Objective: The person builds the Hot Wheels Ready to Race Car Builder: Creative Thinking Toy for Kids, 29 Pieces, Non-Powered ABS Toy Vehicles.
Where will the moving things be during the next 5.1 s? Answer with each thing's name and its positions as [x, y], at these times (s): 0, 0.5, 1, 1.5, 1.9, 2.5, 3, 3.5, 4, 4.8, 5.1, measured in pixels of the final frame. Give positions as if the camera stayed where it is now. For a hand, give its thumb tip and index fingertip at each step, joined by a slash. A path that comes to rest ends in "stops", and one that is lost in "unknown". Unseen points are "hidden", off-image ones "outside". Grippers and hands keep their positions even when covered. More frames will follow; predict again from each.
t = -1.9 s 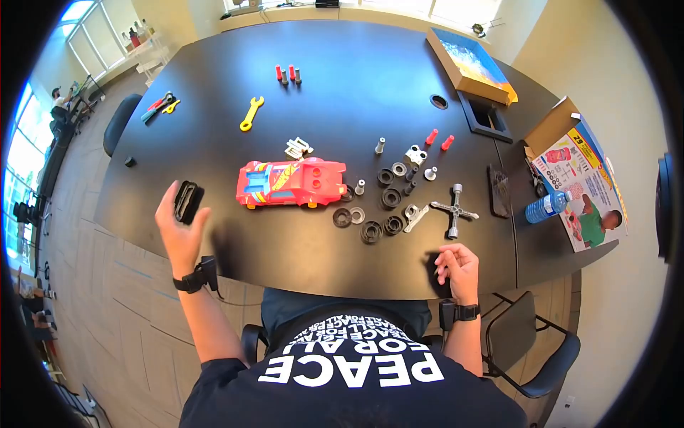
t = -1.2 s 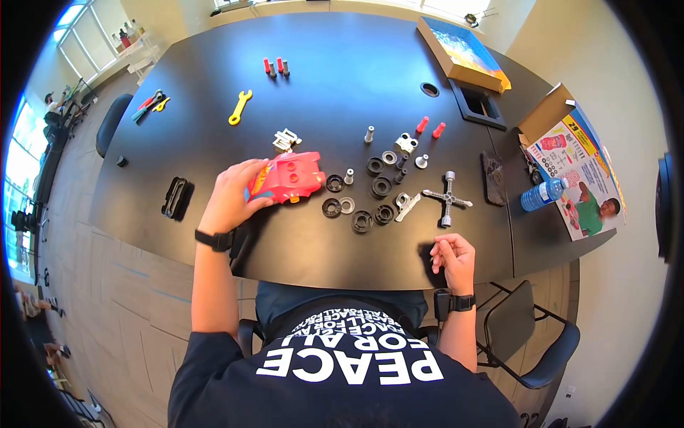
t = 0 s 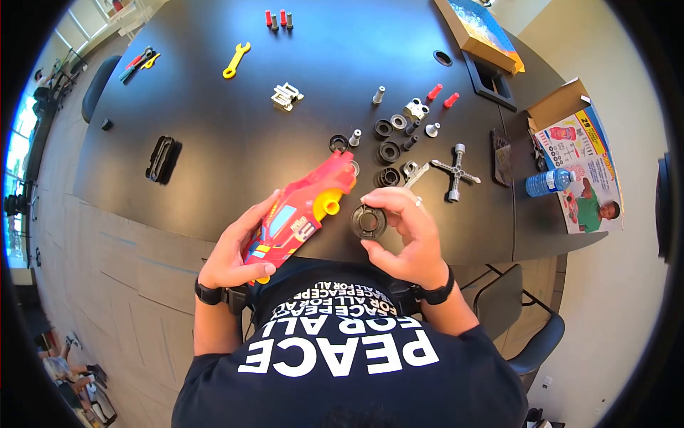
red toy car body: [296, 214] [314, 223] [311, 217] [286, 214] [284, 215] [281, 218] [279, 215] [275, 215] stops
black toy tire: [369, 221] [353, 232] [345, 228] [316, 220] [319, 220] [319, 222] [322, 222] [321, 220] [323, 219] [323, 217] [322, 213]
black wheel rim: [334, 171] [334, 171] [334, 171] [334, 171] [332, 172] [362, 167] [340, 214] [319, 220] [317, 220] [314, 218] [313, 214]
left hand: [274, 267]/[277, 191] [288, 265]/[304, 194] [269, 250]/[295, 189] [303, 243]/[302, 183] [316, 238]/[305, 188] [326, 239]/[298, 189] [320, 238]/[300, 192] [319, 233]/[297, 191] [319, 234]/[298, 191] [309, 227]/[294, 186] [308, 225]/[293, 184]
right hand: [369, 238]/[366, 198] [356, 241]/[344, 213] [349, 240]/[351, 201] [321, 241]/[327, 195] [351, 181]/[339, 160] [367, 165]/[363, 145] [345, 211]/[342, 196] [321, 210]/[315, 202] [314, 205]/[310, 197] [306, 237]/[309, 218] [303, 230]/[316, 219]

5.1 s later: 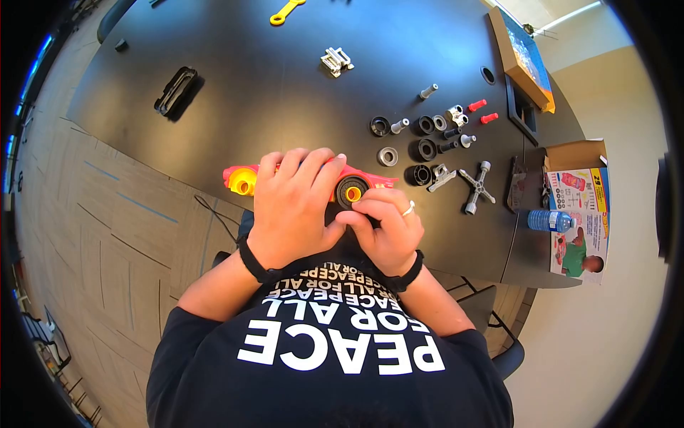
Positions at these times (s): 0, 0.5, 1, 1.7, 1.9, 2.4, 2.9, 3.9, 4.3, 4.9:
red toy car body: [306, 185] [307, 186] [308, 186] [308, 188] [308, 187] [309, 187] [317, 188] [322, 188] stops
black toy screw: [448, 147] [448, 147] [448, 147] [448, 147] [448, 147] [448, 147] [448, 147] [448, 147] [448, 147] [408, 186]
left hand: [343, 204]/[341, 156] [357, 209]/[343, 161] [351, 209]/[344, 160] [351, 211]/[344, 166] [349, 207]/[343, 162] [344, 214]/[345, 164] [346, 214]/[347, 162] [348, 211]/[350, 160] [353, 209]/[351, 160] [358, 206]/[352, 154]
right hand: [338, 209]/[358, 201] [339, 171]/[346, 162] [349, 213]/[354, 177] [348, 221]/[356, 183] [339, 214]/[358, 183] [352, 221]/[345, 182] [436, 175]/[445, 161] [462, 179]/[465, 169] [446, 151]/[459, 142] [425, 184]/[420, 167]

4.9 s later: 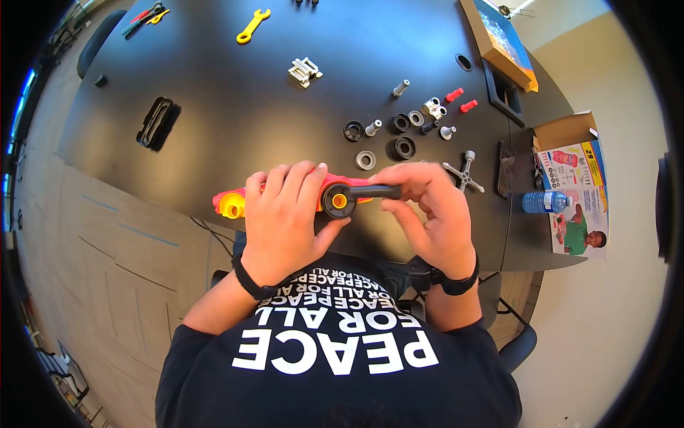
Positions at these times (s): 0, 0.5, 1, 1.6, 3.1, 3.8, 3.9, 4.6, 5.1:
red toy car body: [296, 197] [295, 198] [297, 198] [295, 200] [294, 198] [324, 194] [324, 194] [346, 206] [347, 209]
gray cross wrench: [465, 177] [465, 177] [465, 177] [372, 194] [483, 165] [469, 182] [469, 178] stops
black toy tire: [339, 200] [338, 200] [338, 201] [338, 200] [338, 202] [362, 195] [362, 195] [393, 203] [394, 205]
black wheel rim: [339, 200] [339, 200] [338, 201] [338, 200] [338, 202] [363, 195] [363, 195] [394, 203] [395, 205]
black toy screw: [376, 192] [341, 200] [339, 200] [341, 199] [341, 202] [364, 196] [364, 196] [396, 203] [397, 206]
left hand: [336, 215]/[322, 165] [336, 216]/[322, 167] [335, 215]/[324, 167] [335, 215]/[322, 169] [309, 214]/[318, 163] [290, 233]/[287, 190] [281, 227]/[273, 186] [309, 235]/[303, 191] [310, 234]/[311, 204]
right hand: [395, 187]/[386, 171] [431, 167]/[427, 137] [471, 183]/[474, 176] [418, 191]/[398, 184] [499, 162]/[492, 165] [475, 182]/[473, 187] [475, 179]/[478, 184] [406, 117]/[408, 104] [385, 138]/[388, 120]

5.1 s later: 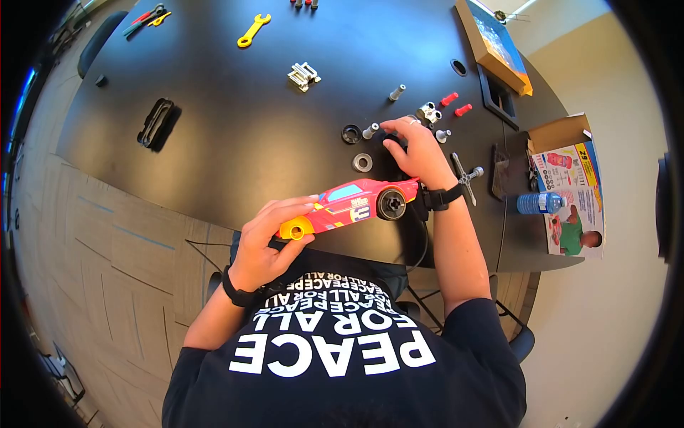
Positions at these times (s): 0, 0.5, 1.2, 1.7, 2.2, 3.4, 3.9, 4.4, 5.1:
black toy tire: [391, 204] [395, 203] [401, 201] [399, 203] [397, 203] [393, 204] [394, 205] [401, 206] [377, 206]
black wheel rim: [392, 204] [396, 203] [402, 201] [400, 203] [398, 203] [394, 204] [395, 205] [402, 206] [378, 206]
black toy screw: [394, 204] [398, 203] [404, 201] [403, 204] [400, 204] [397, 204] [397, 205] [404, 206] [381, 206]
black toy tire: [391, 137] [351, 199] [309, 229] [309, 230] [309, 230] [306, 231] [307, 229] [307, 229] [284, 233]
gray wheel rim: [411, 122] [411, 122] [411, 122] [409, 124] [406, 147] [307, 233] [311, 230] [305, 231] [286, 234]
gray toy screw: [370, 131] [370, 131] [370, 131] [370, 131] [370, 131] [370, 131] [370, 131] [370, 131] [412, 135]
left hand: [309, 234]/[310, 203] [317, 236]/[316, 203] [325, 251]/[322, 204] [324, 247]/[322, 203] [326, 248]/[322, 202] [323, 247]/[320, 206] [324, 253]/[320, 204] [319, 253]/[319, 204] [301, 251]/[295, 206]
right hand: [382, 142]/[385, 123] [355, 218]/[342, 182] [430, 137]/[436, 119] [408, 129]/[404, 112] [415, 136]/[401, 124] [313, 247]/[300, 225] [409, 197]/[412, 184] [440, 174]/[444, 161] [394, 147]/[392, 122]

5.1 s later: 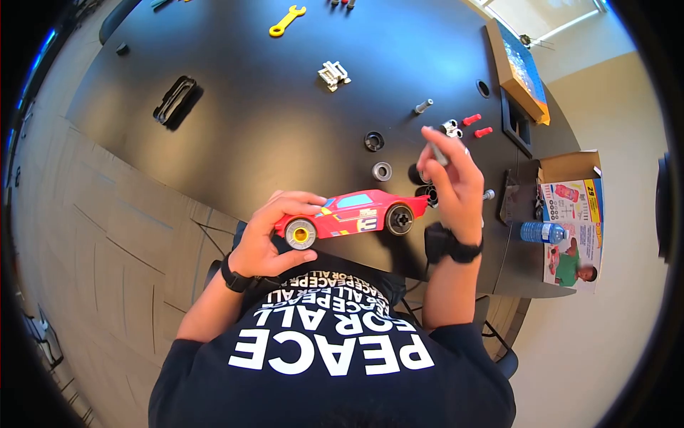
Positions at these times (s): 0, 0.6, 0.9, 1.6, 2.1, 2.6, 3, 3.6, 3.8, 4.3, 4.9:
red toy car body: [351, 215] [360, 216] [370, 213] [369, 215] [360, 212] [353, 214] [354, 214] [362, 209] [356, 209] [345, 202] [343, 196]
gray cross wrench: [481, 197] [481, 197] [481, 197] [446, 214] [335, 228] [313, 229] [338, 225] [491, 208] [475, 221] [466, 215] hidden
black toy tire: [399, 219] [411, 218] [416, 218] [418, 222] hidden hidden hidden [407, 229] [383, 245] [365, 239] hidden
black wheel rim: [400, 219] [412, 218] [417, 218] [418, 223] hidden hidden hidden [408, 230] [384, 247] hidden hidden
black toy screw: [402, 219] [414, 219] [419, 218] [420, 223] hidden hidden hidden [410, 232] [385, 249] [364, 242] hidden
black toy tire: [300, 233] [322, 226] [321, 228] [325, 225] [327, 228] [327, 227] [327, 225] [312, 225] [294, 224] hidden hidden
gray wheel rim: [300, 234] [323, 228] [321, 229] [326, 226] [328, 230] [327, 228] [327, 227] [312, 227] [294, 226] [285, 219] hidden
gray toy screw: [438, 153] [327, 232] [320, 231] [327, 228] [328, 228] [329, 228] [329, 227] [311, 230] [291, 230] [283, 221] hidden
left hand: [314, 253]/[314, 207] [334, 247]/[336, 202] [334, 252]/[341, 207] [340, 248]/[344, 204] [335, 236]/[343, 204] [333, 229]/[339, 202] [330, 234]/[339, 201] [309, 216]/[323, 194] [301, 207]/[316, 190] [272, 186]/[292, 182] [353, 226]/[361, 180]
right hand: [419, 162]/[421, 137] [348, 249]/[358, 185] [489, 199]/[498, 191] [477, 221]/[471, 207] [375, 257]/[353, 231] [343, 244]/[344, 221] [340, 235]/[372, 219] [500, 212]/[494, 205] [483, 225]/[478, 217] [475, 220]/[477, 214] [440, 161]/[449, 139]

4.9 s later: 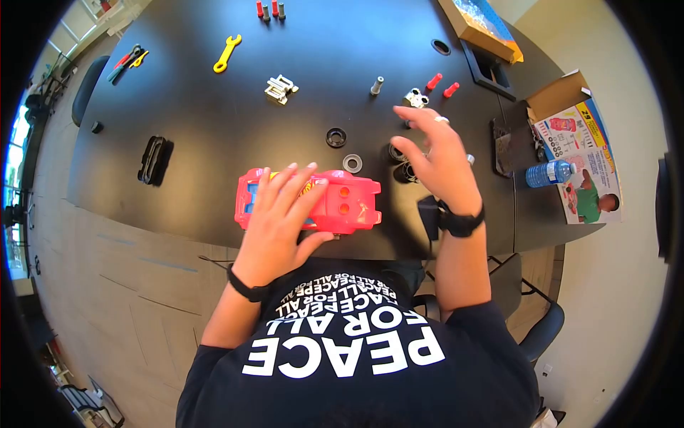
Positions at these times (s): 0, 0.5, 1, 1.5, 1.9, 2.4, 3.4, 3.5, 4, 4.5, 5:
red toy car body: [308, 201] [291, 201] [298, 197] [305, 200] stops
gray cross wrench: hidden hidden [454, 178] [454, 178] [454, 178] [454, 178] [454, 178] [454, 178] [450, 169] [339, 162] [307, 169]
chrome engine piece with two holes: [416, 98] [413, 101] [357, 165] [339, 193] stops
red toy screw: [451, 90] [451, 90] [451, 90] [451, 90] [451, 90] [462, 95] [351, 183] [350, 183] [353, 181] [347, 182] [339, 183]
left hand: [328, 226]/[320, 181] [317, 220]/[310, 177] [321, 214]/[307, 164] [327, 220]/[321, 170] [327, 218]/[334, 181] [328, 220]/[332, 182] [333, 219]/[325, 176] stops
right hand: [397, 136]/[399, 110] [429, 106]/[409, 87] [357, 183]/[360, 148] [343, 214]/[337, 172] [449, 104]/[454, 84] [448, 96]/[454, 80] [459, 164]/[458, 148] [474, 180]/[476, 166] [463, 178]/[466, 170] [404, 155]/[389, 150] [377, 163]/[379, 152]

